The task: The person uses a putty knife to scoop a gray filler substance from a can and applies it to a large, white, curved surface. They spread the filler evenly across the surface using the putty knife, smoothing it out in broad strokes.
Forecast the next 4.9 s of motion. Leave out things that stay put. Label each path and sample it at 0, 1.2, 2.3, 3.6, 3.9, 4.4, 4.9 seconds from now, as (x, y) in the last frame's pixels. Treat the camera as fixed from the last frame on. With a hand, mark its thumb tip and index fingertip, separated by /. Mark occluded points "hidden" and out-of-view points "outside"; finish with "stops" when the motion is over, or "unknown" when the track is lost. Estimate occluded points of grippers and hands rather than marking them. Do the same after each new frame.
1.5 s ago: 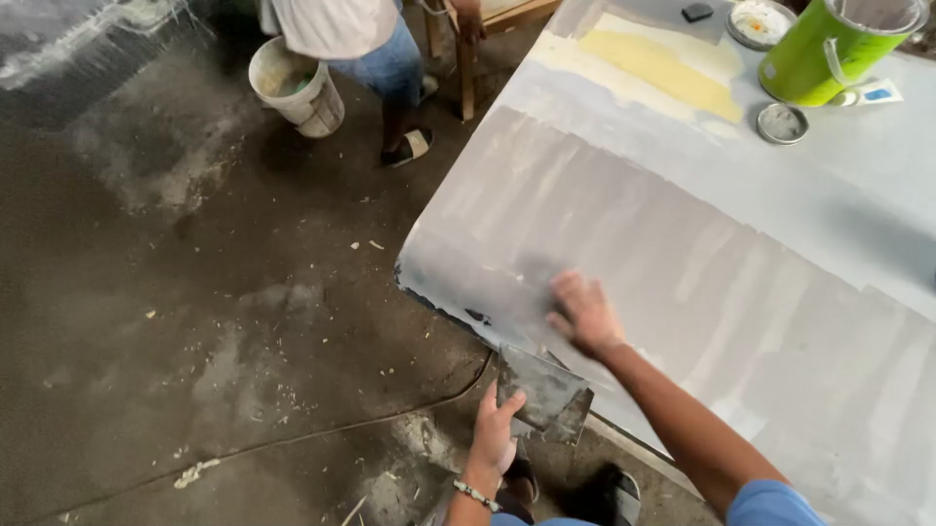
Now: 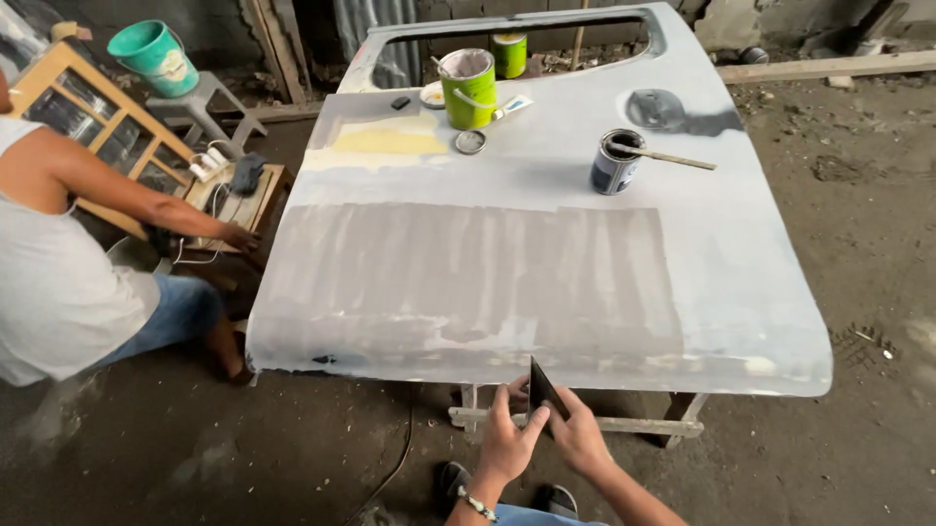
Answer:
gray metal putty scraper: (529, 400) (523, 381) (593, 296) (540, 308) (528, 335) (490, 382) (460, 379)
dark metal putty scraper: (547, 390) (530, 381) (595, 303) (545, 316) (531, 344) (493, 392) (481, 397)
left hand: (546, 407)/(529, 381) (542, 385)/(542, 381) (585, 265)/(597, 283) (520, 282)/(539, 290) (508, 306)/(528, 315) (472, 350)/(493, 357) (473, 370)/(467, 373)
right hand: (546, 405)/(542, 385) (517, 409)/(515, 377) (661, 257)/(684, 234) (573, 265)/(592, 236) (592, 320)/(599, 289) (533, 372)/(536, 336) (495, 380)/(486, 370)

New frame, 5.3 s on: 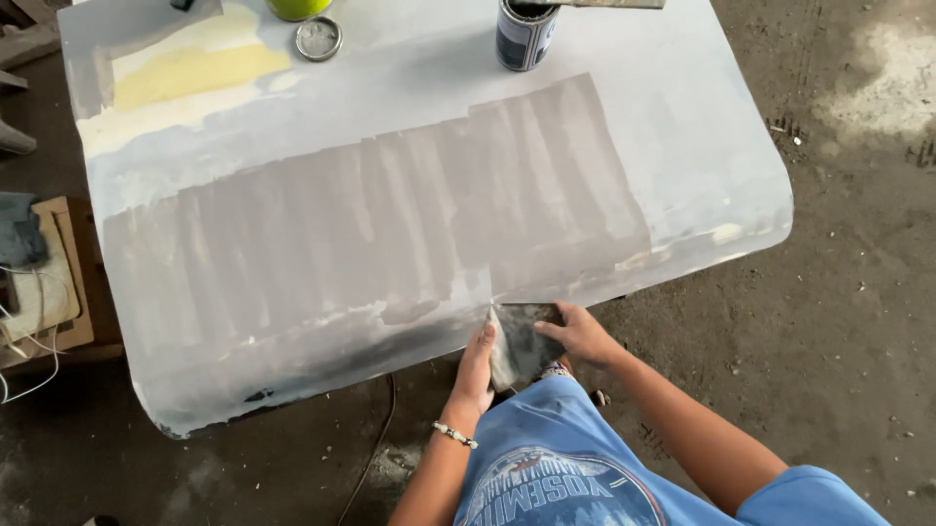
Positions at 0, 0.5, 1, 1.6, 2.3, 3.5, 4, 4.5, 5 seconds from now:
gray metal putty scraper: (496, 351) (464, 308) (468, 322) (471, 322) (476, 321) (472, 322) (466, 339) stops
dark metal putty scraper: (528, 336) (574, 256) (542, 266) (581, 242) (562, 288) (537, 306) (563, 290) (604, 271) (615, 268)
left hand: (487, 327)/(502, 323) (480, 301)/(474, 303) (467, 293)/(474, 304) (463, 291)/(474, 300) (473, 294)/(480, 298) (478, 297)/(478, 300) (466, 312)/(466, 312) (467, 318)/(468, 319) (464, 316)/(468, 320)
right hand: (537, 326)/(531, 316) (579, 247)/(588, 247) (554, 252)/(568, 246) (580, 233)/(589, 231) (583, 272)/(601, 255) (552, 295)/(572, 272) (583, 277)/(606, 261) (615, 269)/(635, 259) (625, 264)/(640, 259)

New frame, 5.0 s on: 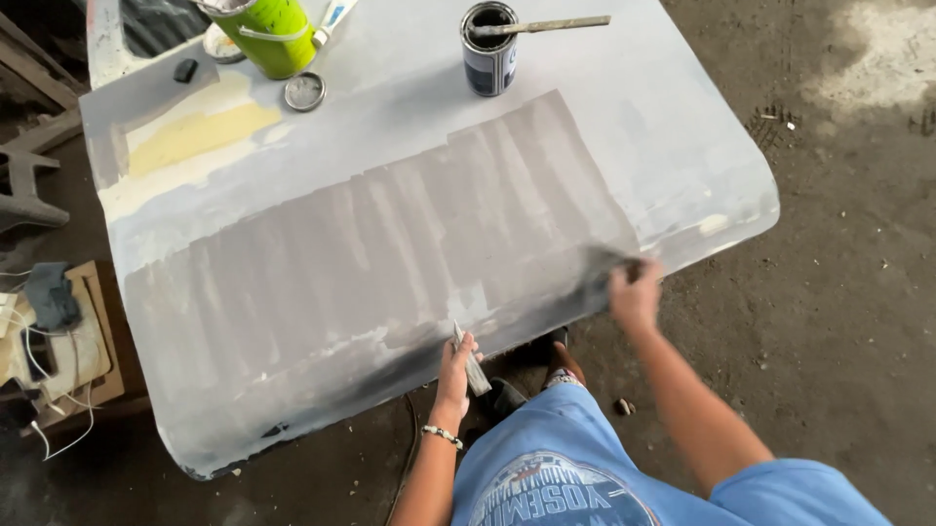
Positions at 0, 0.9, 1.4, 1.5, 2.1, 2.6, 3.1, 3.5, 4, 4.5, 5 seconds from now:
gray metal putty scraper: (471, 362) (458, 371) (493, 359) (493, 362) (485, 376) (466, 370) (439, 379) (447, 392) (441, 391) (454, 391) (391, 389)
dark metal putty scraper: (608, 275) (501, 354) (511, 373) (507, 391) (505, 440) (489, 433) (468, 439) (474, 452) (469, 451) (478, 446) (417, 421)
left hand: (465, 335)/(471, 339) (470, 352)/(462, 348) (494, 380)/(490, 345) (492, 392)/(485, 356) (482, 414)/(490, 386) (463, 416)/(481, 384) (437, 427)/(458, 396) (444, 440)/(472, 410) (438, 439)/(464, 410) (451, 431)/(480, 407) (397, 396)/(401, 370)
right hand: (618, 269)/(632, 263) (511, 344)/(523, 319) (505, 347)/(509, 333) (495, 360)/(505, 340) (561, 240)/(584, 204) (537, 290)/(538, 251) (506, 380)/(478, 363) (495, 406)/(472, 374) (530, 377)/(515, 339) (488, 363)/(477, 372) (431, 421)/(408, 393)

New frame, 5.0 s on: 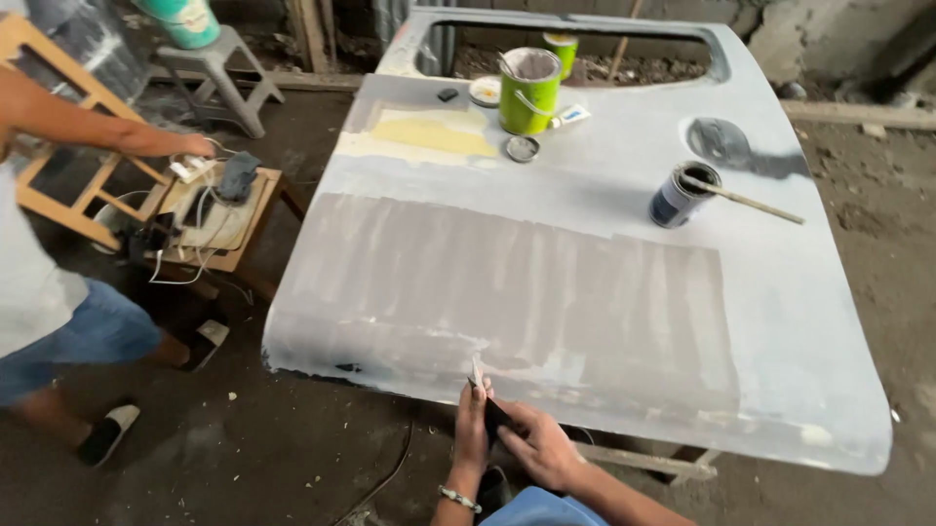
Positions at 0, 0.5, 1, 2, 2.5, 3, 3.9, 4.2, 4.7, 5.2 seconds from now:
gray metal putty scraper: (477, 384) (489, 397) (473, 391) (527, 397) (562, 340) (627, 282) (645, 266) (648, 254) (653, 225) (656, 211)
dark metal putty scraper: (497, 418) (496, 399) (528, 393) (540, 381) (624, 319) (710, 282) (734, 216) (734, 233) (768, 233) (781, 235)
flat stirring stick: (743, 200) (743, 200) (743, 200) (743, 200) (743, 200) (743, 200) (743, 172) (734, 190) (766, 190) (777, 186)
left hand: (485, 391)/(488, 375) (481, 400)/(487, 381) (451, 375)/(454, 376) (530, 393)/(541, 403) (541, 326)/(547, 328) (618, 276)/(608, 275) (629, 258)/(631, 256) (632, 246)/(632, 241) (632, 209)/(633, 210) (634, 190)/(636, 195)
right hand: (510, 425)/(501, 391) (497, 435)/(490, 391) (524, 409)/(520, 399) (553, 393)/(533, 353) (631, 317)/(627, 314) (716, 249)/(705, 261) (751, 166)/(744, 173) (746, 183)/(734, 190) (792, 188)/(773, 191) (809, 188)/(787, 189)

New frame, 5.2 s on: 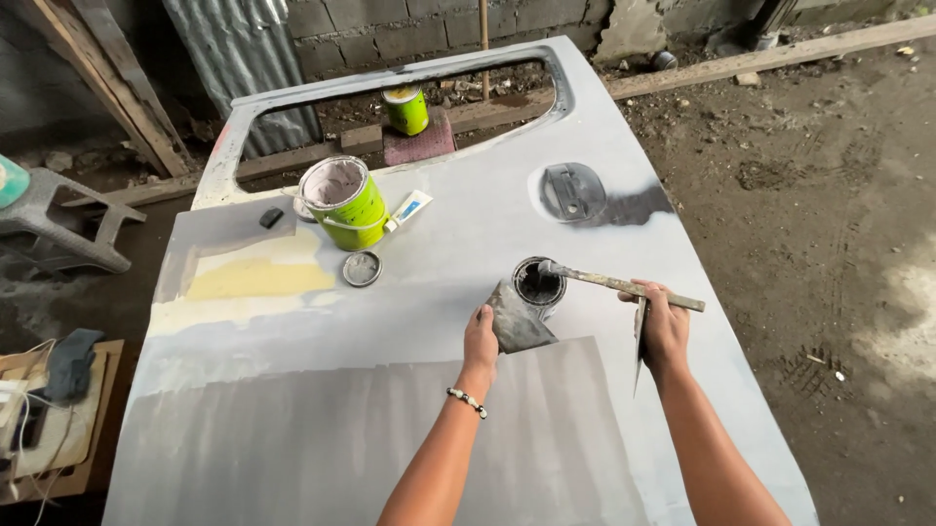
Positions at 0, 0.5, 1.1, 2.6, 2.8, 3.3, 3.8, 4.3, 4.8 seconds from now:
gray metal putty scraper: (516, 320) (522, 293) (519, 297) (487, 419) (476, 480) outside outside outside (617, 522)
dark metal putty scraper: (639, 345) (615, 385) (615, 399) (557, 511) outside outside outside outside (652, 424)
flat stirring stick: (622, 285) (601, 313) (603, 320) (578, 277) stops
left hand: (485, 306)/(494, 302) (489, 280)/(504, 277) (488, 287)/(498, 286) (449, 406)/(469, 395) (437, 475)/(455, 453) outside outside outside (601, 522)/(596, 501)
right hand: (652, 287)/(633, 284) (616, 324)/(606, 311) (622, 328)/(610, 314) (574, 487)/(558, 482) outside outside outside outside (663, 426)/(648, 405)

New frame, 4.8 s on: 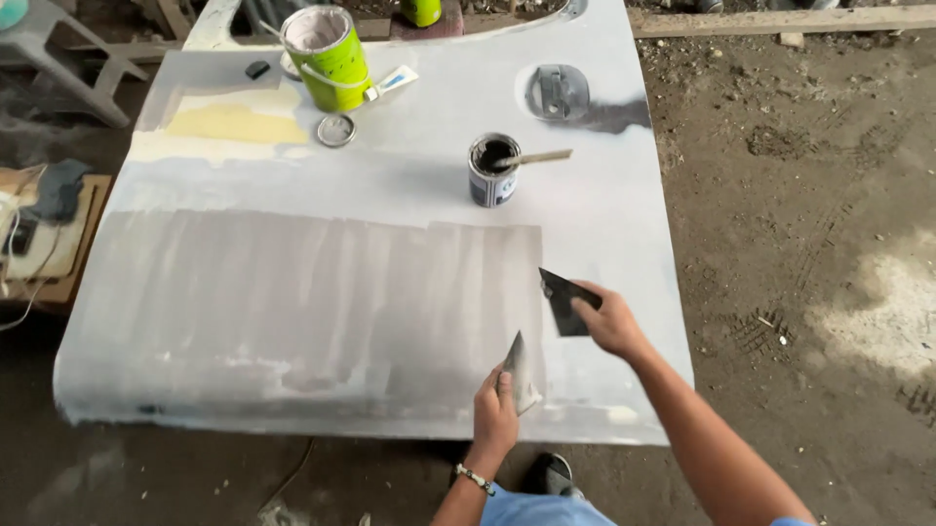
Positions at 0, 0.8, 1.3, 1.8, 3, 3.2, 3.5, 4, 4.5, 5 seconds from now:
gray metal putty scraper: (519, 377) (504, 315) (500, 310) (498, 310) (501, 314) (498, 332) (492, 357) (484, 385) (478, 390) (479, 369)
dark metal putty scraper: (567, 302) (544, 228) (548, 231) (552, 228) (541, 277) (538, 301) (536, 338) (550, 398) (542, 418) (533, 265)
left hand: (505, 372)/(508, 362) (492, 312)/(498, 305) (488, 309)/(491, 301) (486, 311)/(490, 305) (490, 316)/(471, 289) (487, 334)/(475, 309) (480, 359)/(469, 334) (471, 388)/(461, 361) (465, 391)/(454, 365) (464, 370)/(452, 344)
right hand: (575, 303)/(569, 289) (560, 235)/(548, 226) (560, 241)/(548, 230) (565, 231)/(553, 224) (557, 286)/(543, 276) (556, 309)/(542, 300) (554, 346)/(541, 336) (554, 410)/(545, 393) (565, 430)/(550, 412) (550, 274)/(534, 264)

